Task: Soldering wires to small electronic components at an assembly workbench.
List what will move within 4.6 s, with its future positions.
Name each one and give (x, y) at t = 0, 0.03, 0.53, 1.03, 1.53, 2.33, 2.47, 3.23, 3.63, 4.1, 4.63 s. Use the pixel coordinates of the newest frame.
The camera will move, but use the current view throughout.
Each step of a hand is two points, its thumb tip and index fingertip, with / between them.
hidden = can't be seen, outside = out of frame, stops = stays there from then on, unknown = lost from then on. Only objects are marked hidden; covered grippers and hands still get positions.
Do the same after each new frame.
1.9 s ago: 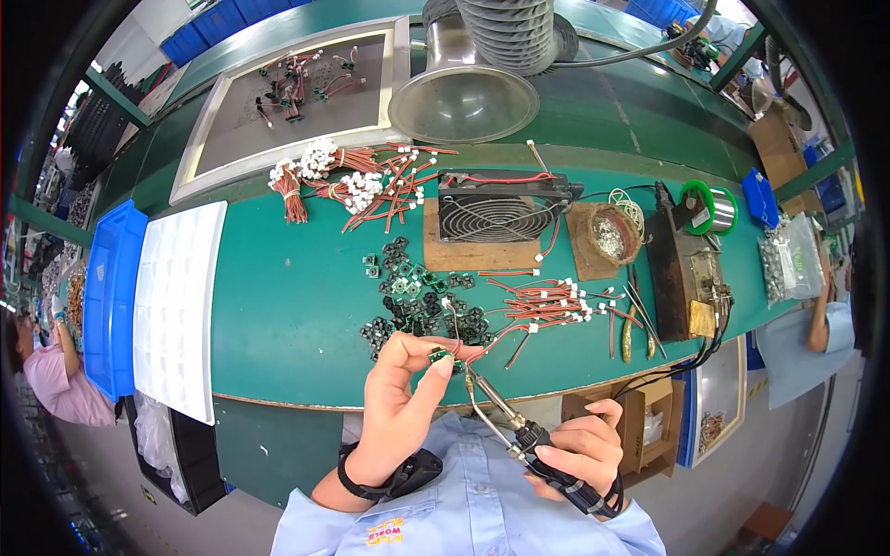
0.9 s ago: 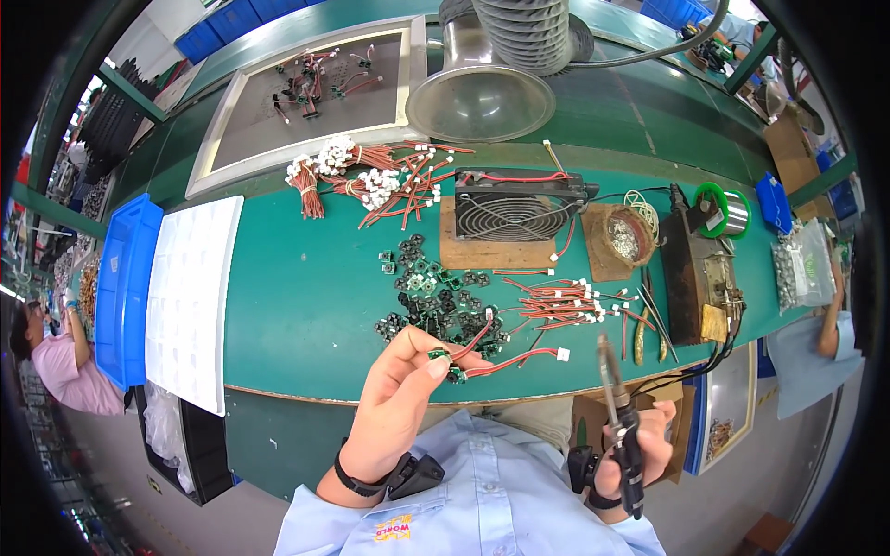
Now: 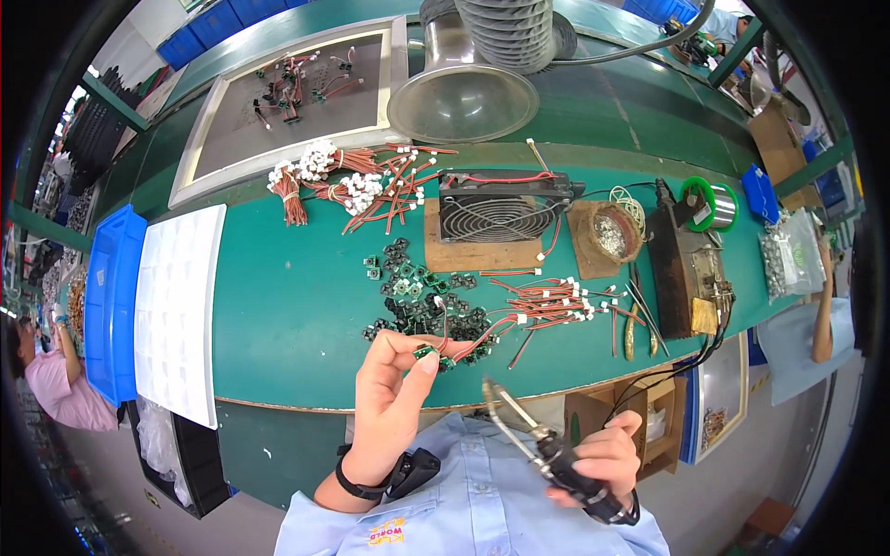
black soldering iron with solder feed tube: (553, 452) (546, 450) (534, 441) (534, 442) (618, 374) (580, 312) (588, 322) (574, 336) (551, 376) (587, 354) (584, 340)
small circuit board with two red leads: (432, 356) (432, 356) (441, 358) (444, 358) (363, 333) (299, 325) stops
red wire with white connector: hidden hidden hidden hidden hidden hidden hidden (530, 371) (518, 414) (550, 400) (535, 408)
left hand: (431, 357)/(435, 350) (431, 357)/(436, 349) (441, 360)/(445, 348) (444, 360)/(447, 349) (357, 337)/(367, 327) (449, 377)/(451, 348) (494, 378)/(497, 352) (512, 377)/(516, 366) (501, 422)/(506, 410) (469, 365)/(474, 353) (491, 396)/(486, 376)
right hand: (560, 495)/(598, 451) (547, 491)/(585, 455) (517, 480)/(554, 451) (520, 482)/(557, 453) (587, 419)/(627, 405) (550, 343)/(561, 331) (545, 355)/(567, 348) (528, 383)/(553, 375) (528, 427)/(539, 416) (549, 400)/(580, 393) (540, 410)/(584, 387)

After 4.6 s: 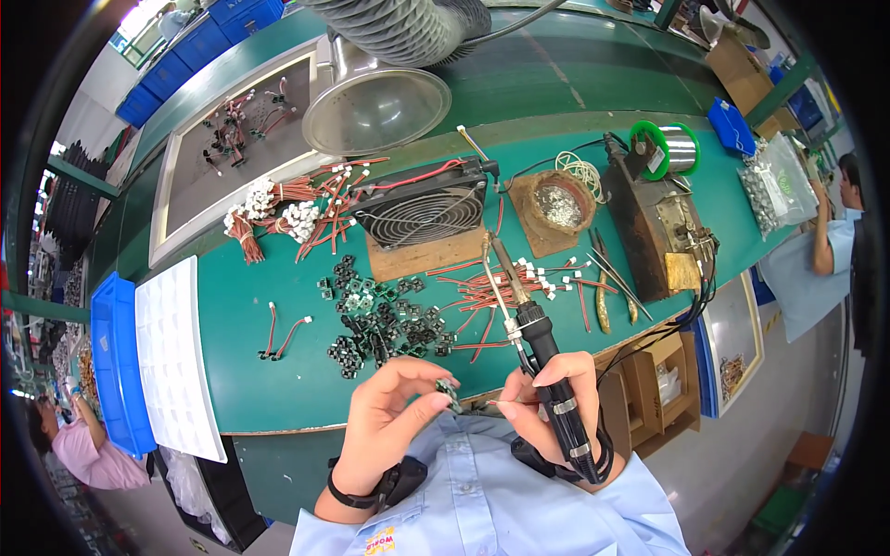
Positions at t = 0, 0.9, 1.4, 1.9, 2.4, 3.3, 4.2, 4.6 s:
black soldering iron with solder feed tube: (534, 325) (494, 351) (492, 348) (487, 344) (487, 342) (489, 346) stops
small green circuit board: (448, 395) (446, 427) (446, 427) (447, 428) (449, 429) (453, 432) (456, 437) (457, 438)
red wire with white connector: (491, 403) (470, 432) (472, 431) (473, 430) stops
left hand: (445, 396)/(437, 377) (431, 418)/(450, 402) (431, 420)/(451, 404) (432, 422)/(450, 404) (436, 423)/(451, 406) (440, 427)/(451, 411) (448, 439)/(443, 420) (448, 436)/(444, 418)
right hand: (501, 404)/(539, 376) (464, 433)/(496, 415) (462, 431)/(498, 414) (461, 432)/(498, 409) (464, 431)/(500, 404) (470, 436)/(500, 410) stops

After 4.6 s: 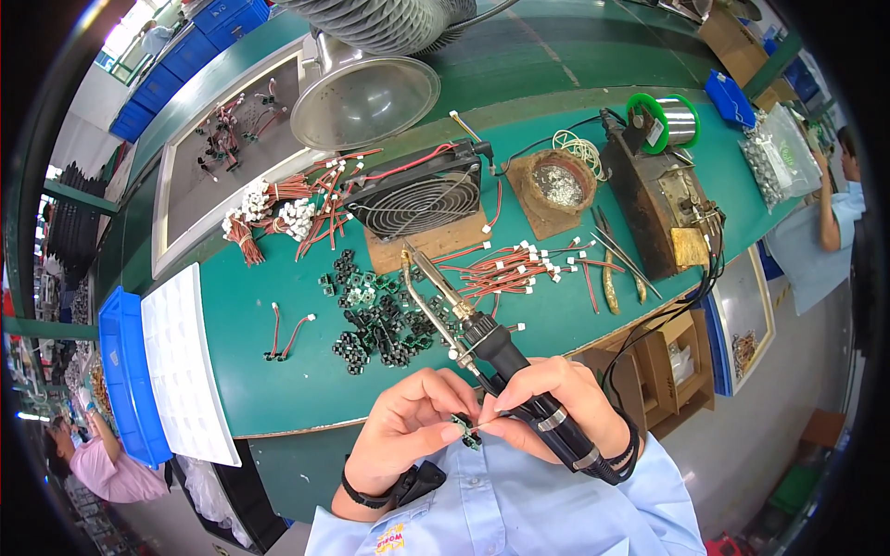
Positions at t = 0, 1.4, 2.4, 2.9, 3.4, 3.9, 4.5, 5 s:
black soldering iron with solder feed tube: (487, 336) (520, 417) (521, 416) (522, 415) (523, 420) (529, 422) (600, 356) (519, 307)
small green circuit board: (466, 431) (427, 359) (431, 359) (430, 359) (429, 361) (428, 361) (425, 387) (337, 379)
red wire with white connector: (488, 421) (453, 322) (457, 320) (456, 321) (455, 319) (454, 319) (470, 353) (356, 335)
left hand: (456, 429)/(452, 410) (428, 363)/(413, 360) (434, 363)/(418, 361) (433, 362)/(417, 359) (433, 364)/(415, 361) (431, 364)/(414, 362) (413, 381)/(404, 375) (329, 381)/(321, 384)
right hand: (482, 427)/(504, 401) (526, 449)/(519, 429) unknown

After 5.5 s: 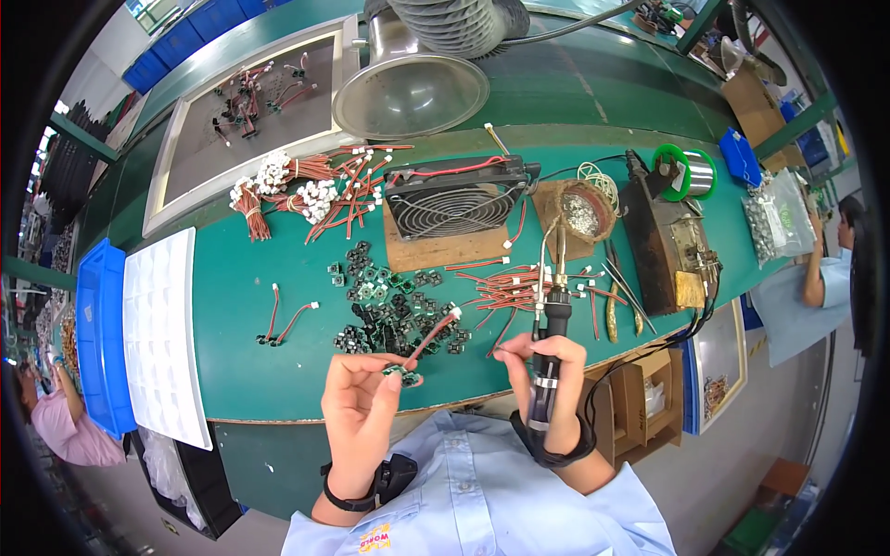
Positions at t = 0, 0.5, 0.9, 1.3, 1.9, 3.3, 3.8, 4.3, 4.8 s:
black soldering iron with solder feed tube: (558, 309) (542, 324) (528, 333) (506, 344) (506, 342) (526, 321) (550, 395) (520, 428) (518, 428)
small green circuit board: (402, 375) (458, 388) (462, 395) (459, 400) (459, 400) (460, 397) (419, 351) (422, 352) (425, 354)
red wire with white connector: (434, 335) (483, 370) (492, 388) (479, 396) (480, 395) (487, 373) (424, 323) stops
red wire with white connector: (506, 352) (510, 393) (504, 413) (500, 419) (505, 415) (510, 405) (461, 334) stops
left hand: (397, 378)/(381, 367) (455, 401)/(446, 380) (453, 396)/(459, 374) (444, 396)/(462, 383) (443, 397)/(457, 384) (456, 401)/(450, 384) (418, 358)/(407, 355) (425, 359)/(411, 358) (427, 362)/(413, 357)
right hand: (499, 359)/(532, 347) (505, 394)/(538, 376) (490, 411)/(526, 394) (476, 418)/(501, 408) (479, 419)/(502, 408) (486, 411)/(515, 382) (522, 453)/(568, 401) (515, 459)/(523, 438) (517, 461)/(524, 435)

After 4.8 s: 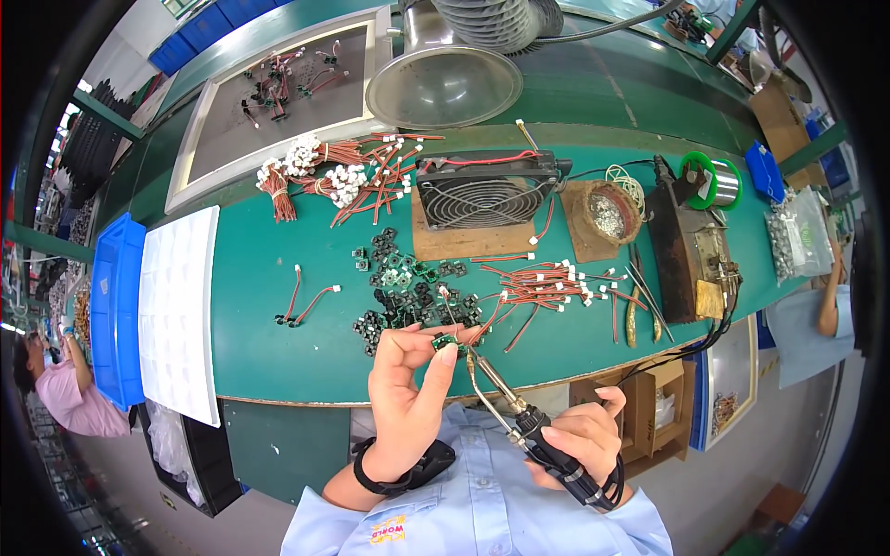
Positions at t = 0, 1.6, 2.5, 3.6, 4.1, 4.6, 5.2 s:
black soldering iron with solder feed tube: (533, 425) (559, 435) (538, 323) (534, 334) (554, 325) (558, 335) (528, 364)
small green circuit board: (448, 343) (440, 342) (289, 336) (297, 331) stops
red wire with white connector: (448, 310) (448, 311) (309, 306) stops
red wire with white connector: (487, 322) (489, 323) (318, 316) stops
red wire with white connector: (523, 328) (523, 328) (523, 328) (554, 333) (537, 377) (528, 383) (523, 399)
left hand: (448, 352)/(434, 346) (440, 349)/(426, 346) (276, 331)/(281, 324) (436, 355)/(415, 324) (501, 387)/(498, 366) (482, 396)/(478, 387) (487, 415)/(488, 404)
right hand: (527, 459)/(537, 433) (544, 468)/(571, 440) (533, 359)/(533, 346) (538, 366)/(530, 361) (517, 375)/(546, 358) (521, 387)/(546, 373) (510, 412)/(522, 395)

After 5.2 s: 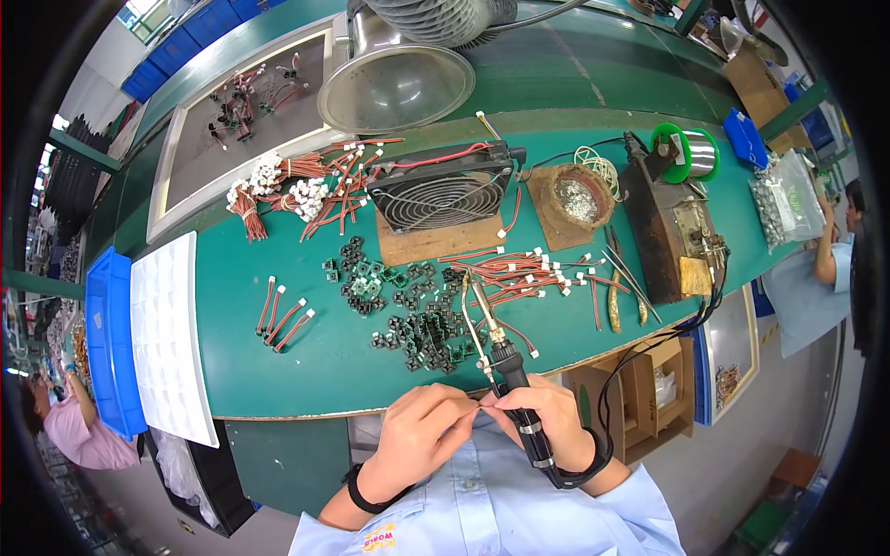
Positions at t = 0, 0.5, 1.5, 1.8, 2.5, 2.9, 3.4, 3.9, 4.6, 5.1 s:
black soldering iron with solder feed tube: (506, 361) (530, 333) (523, 324) (518, 326) (502, 335) (499, 339) (497, 336) (489, 342) (485, 337) (573, 347)
small green circuit board: hidden hidden (454, 400) (458, 409) (457, 420) (457, 422) (457, 423) (458, 423) (461, 420) (434, 381)
red wire with white connector: (483, 404) (508, 390) (494, 412) (494, 416) (503, 428) (525, 418) (537, 416) (530, 414) (517, 410) (462, 349)
left hand: (470, 415)/(469, 405) (418, 382)/(412, 363) (440, 413)/(447, 396) (451, 420)/(457, 393) (444, 418)/(464, 392) (444, 420)/(464, 393) (445, 423)/(459, 396) (446, 425)/(459, 399) (451, 426)/(456, 404) (435, 384)/(421, 374)
right hand: (493, 411)/(500, 394) (502, 391)/(527, 372) (488, 407)/(524, 373) (483, 411)/(520, 376) (469, 424)/(506, 391) (467, 425)/(505, 394) (469, 427)/(506, 390) (472, 427)/(499, 397) (484, 423)/(488, 392) (517, 435)/(567, 381)

